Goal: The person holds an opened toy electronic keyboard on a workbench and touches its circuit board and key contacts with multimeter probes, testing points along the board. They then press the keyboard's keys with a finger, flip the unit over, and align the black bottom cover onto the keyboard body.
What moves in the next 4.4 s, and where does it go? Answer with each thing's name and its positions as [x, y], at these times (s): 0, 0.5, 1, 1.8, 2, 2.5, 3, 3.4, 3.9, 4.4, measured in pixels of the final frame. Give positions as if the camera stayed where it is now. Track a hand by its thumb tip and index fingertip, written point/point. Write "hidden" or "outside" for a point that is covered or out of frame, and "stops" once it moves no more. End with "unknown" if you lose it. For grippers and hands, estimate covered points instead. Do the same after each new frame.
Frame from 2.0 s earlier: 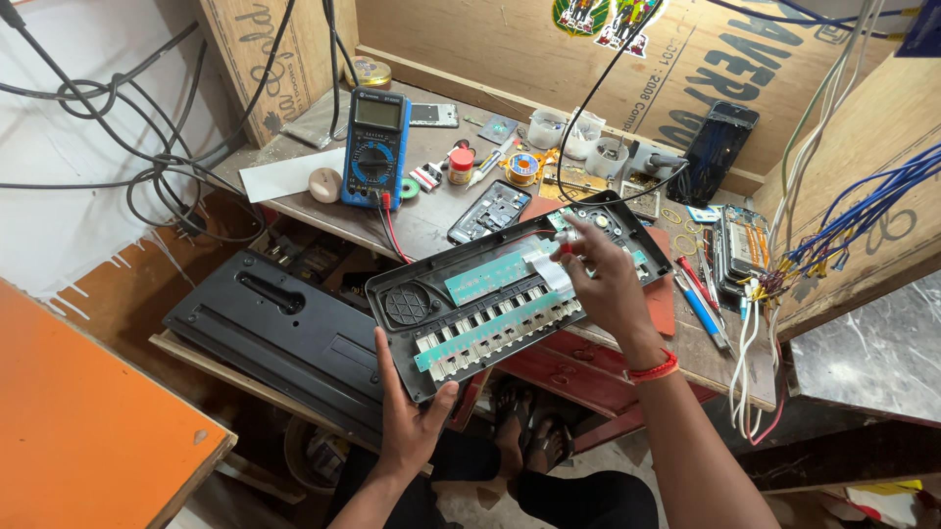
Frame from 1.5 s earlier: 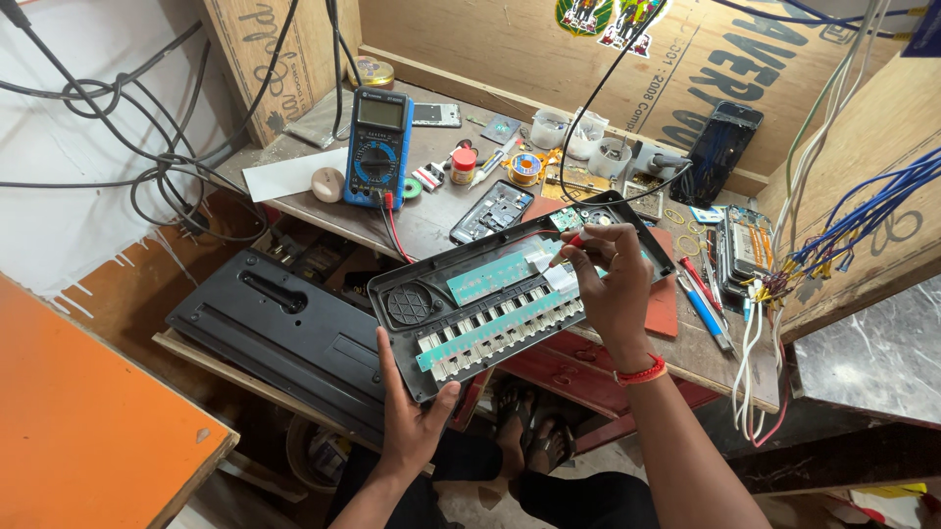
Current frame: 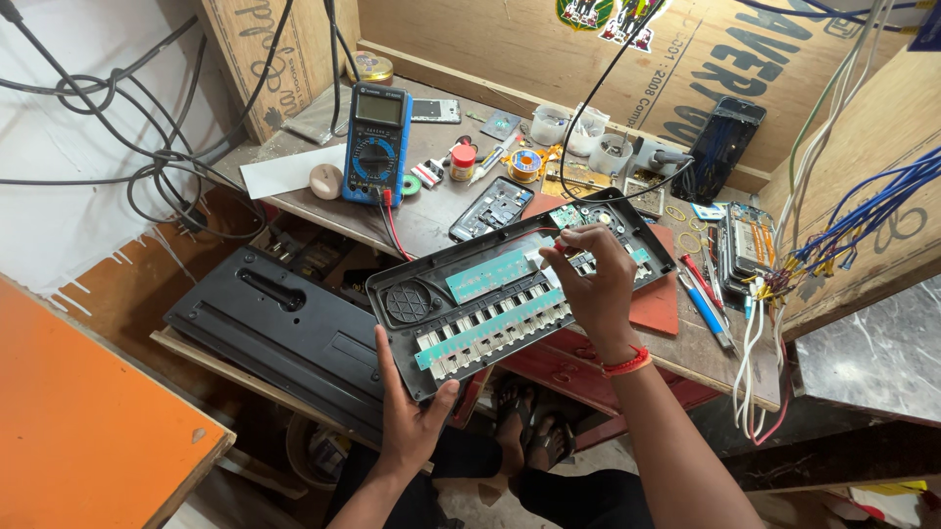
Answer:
small red screwdriver with white cap: [560, 245] [549, 237] [549, 244] [555, 247] [534, 245] [547, 249] [548, 243] [540, 251] [550, 250] [540, 248]
right hand: [544, 249]/[567, 238] [540, 242]/[557, 228] [538, 247]/[555, 239] [533, 254]/[559, 238] [532, 260]/[546, 247] [528, 253]/[550, 242] [538, 253]/[560, 243] [525, 257]/[543, 246] [532, 254]/[561, 243] [541, 252]/[551, 244]

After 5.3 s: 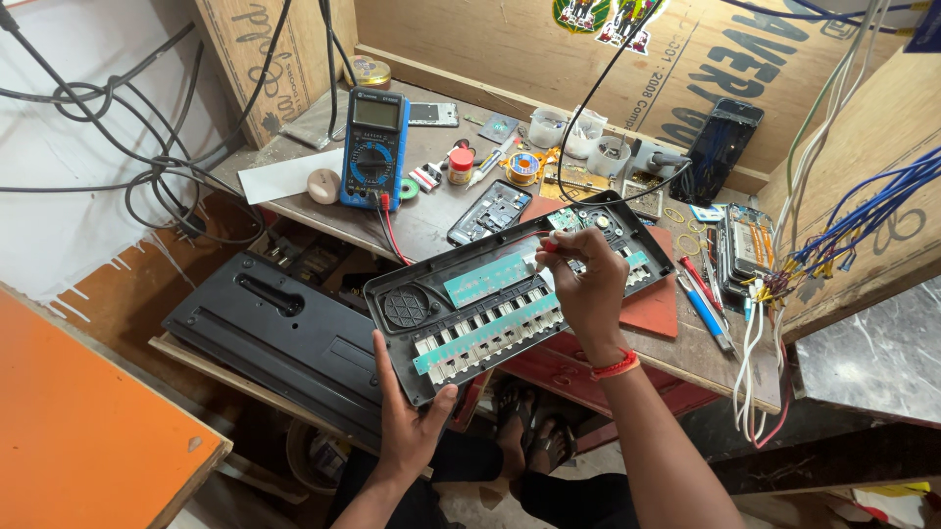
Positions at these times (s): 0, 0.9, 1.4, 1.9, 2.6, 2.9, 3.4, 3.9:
black toy electronic keyboard: [518, 297] [517, 295] [515, 294] [512, 295] [526, 325] [619, 391] [700, 442] [642, 397]
small red screwdriver with white cap: [545, 247] [566, 253] [594, 269] [563, 356] [620, 358] [748, 411] hidden hidden
left hand: [450, 386]/[377, 337] [448, 387]/[375, 337] [447, 385]/[373, 337] [449, 386]/[374, 337] [483, 471]/[393, 407] [463, 442]/[385, 382] [466, 401]/[375, 313] [451, 433]/[446, 389]
right hand: [546, 251]/[560, 244] [556, 259]/[582, 251] [580, 266]/[594, 248] [555, 348]/[555, 331] [596, 332]/[612, 331] [709, 385]/[714, 359] [846, 442]/[821, 408] [646, 387]/[633, 367]

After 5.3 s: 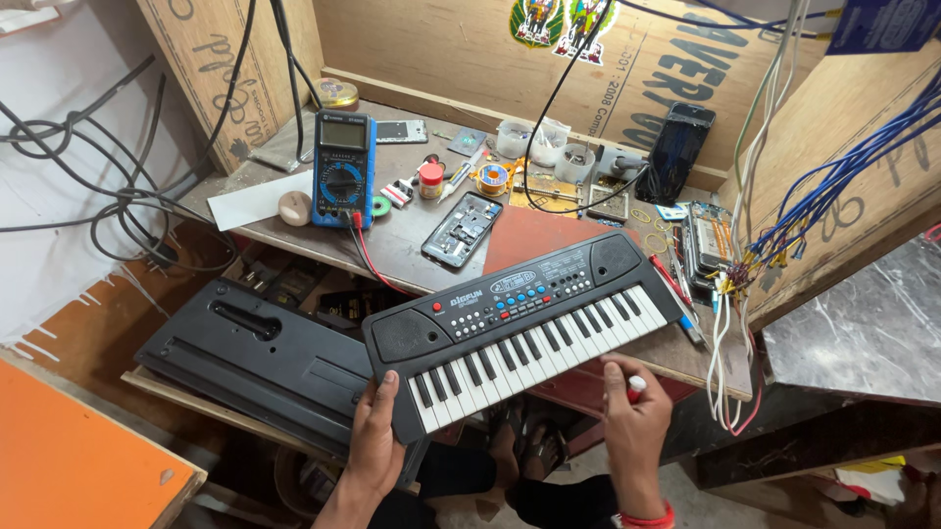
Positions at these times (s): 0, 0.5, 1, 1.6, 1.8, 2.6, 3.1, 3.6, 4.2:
small red screwdriver with white cap: [634, 389] [572, 358] [559, 364] [550, 367] [543, 374] [516, 403] [496, 414] [474, 424] [450, 440]
right hand: [610, 367]/[604, 359] [576, 366]/[563, 336] [563, 373]/[549, 344] [549, 374]/[533, 350] [541, 380]/[524, 356] [519, 405]/[495, 369] [504, 423]/[478, 376] [482, 430]/[454, 387] [454, 443]/[426, 394]

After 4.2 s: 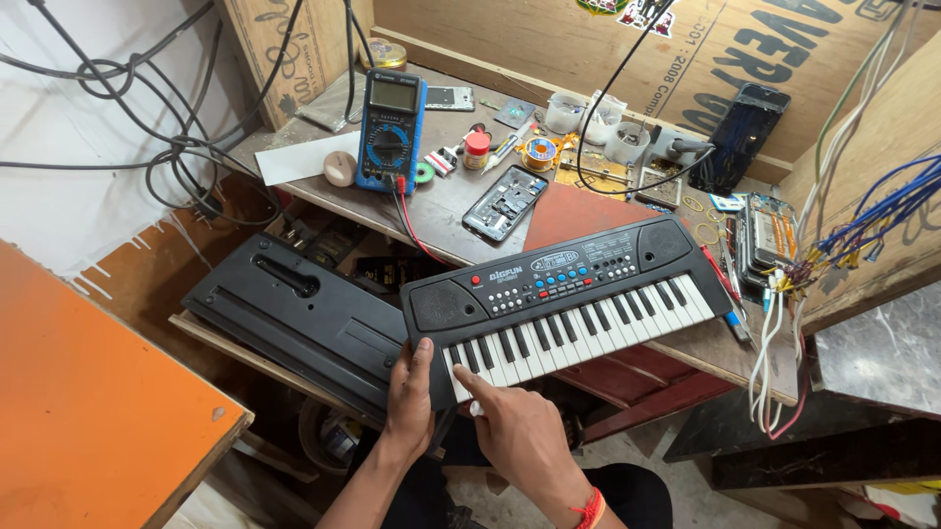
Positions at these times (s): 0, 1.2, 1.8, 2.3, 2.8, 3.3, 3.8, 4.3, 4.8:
small red screwdriver with white cap: [478, 410] [500, 430] [505, 442] [482, 436] [486, 446] [491, 448] [478, 444] [484, 441] [481, 419]
left hand: [422, 344]/[442, 332] [437, 349]/[445, 336] stops
right hand: [482, 414]/[458, 364] [474, 411]/[475, 379] [474, 424]/[476, 388] [473, 426]/[464, 371] [463, 432]/[467, 381] [468, 433]/[472, 384] [468, 442]/[466, 374] [469, 433]/[473, 366] [478, 430]/[478, 374]

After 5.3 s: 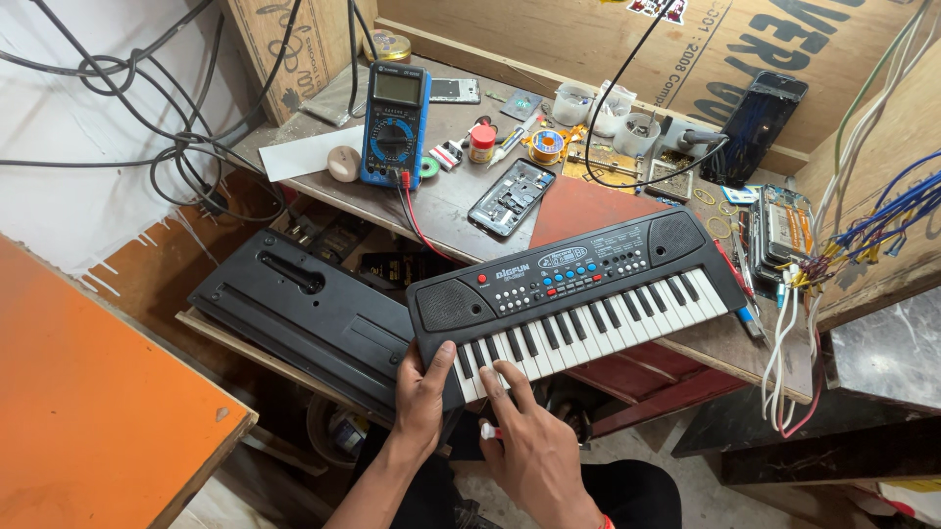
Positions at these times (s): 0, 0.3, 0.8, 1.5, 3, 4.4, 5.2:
small red screwdriver with white cap: [493, 432] [499, 416] [519, 407] [533, 403] [607, 364] [659, 342] [697, 318]
right hand: [489, 436]/[489, 368] [518, 409]/[494, 359] [536, 407]/[521, 355] [546, 405]/[521, 352] [614, 367]/[610, 315] [665, 341]/[649, 309] [700, 327]/[705, 280]

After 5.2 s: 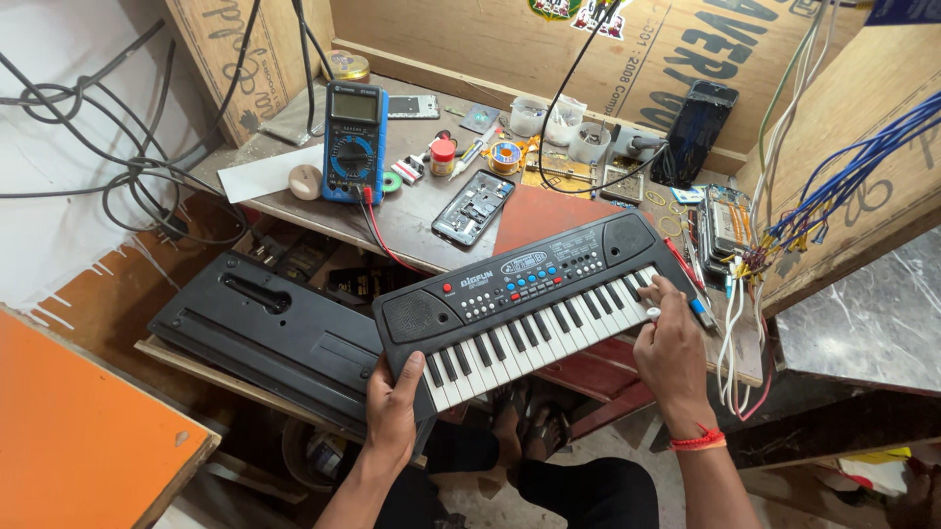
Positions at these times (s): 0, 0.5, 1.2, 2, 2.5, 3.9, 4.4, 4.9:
black toy electronic keyboard: [531, 309] [531, 310] [531, 309] [532, 309] [533, 309] [538, 323] [675, 360] [577, 345]
small red screwdriver with white cap: [653, 313] [655, 316] [659, 312] [640, 365] [603, 450] [562, 415] [572, 433] [579, 447]
left hand: [417, 356]/[421, 340] [418, 358]/[422, 342] [417, 358]/[423, 342] [414, 355]/[420, 339] [399, 333]/[433, 334] [489, 459]/[471, 403] [681, 476]/[677, 452] [366, 370]/[329, 325]
right hand: [657, 321]/[658, 277] [665, 324]/[654, 289] [668, 320]/[661, 281] [615, 339]/[612, 338] [573, 431]/[572, 428] [534, 381]/[586, 337] [621, 418]/[660, 405] [601, 415]/[578, 402]

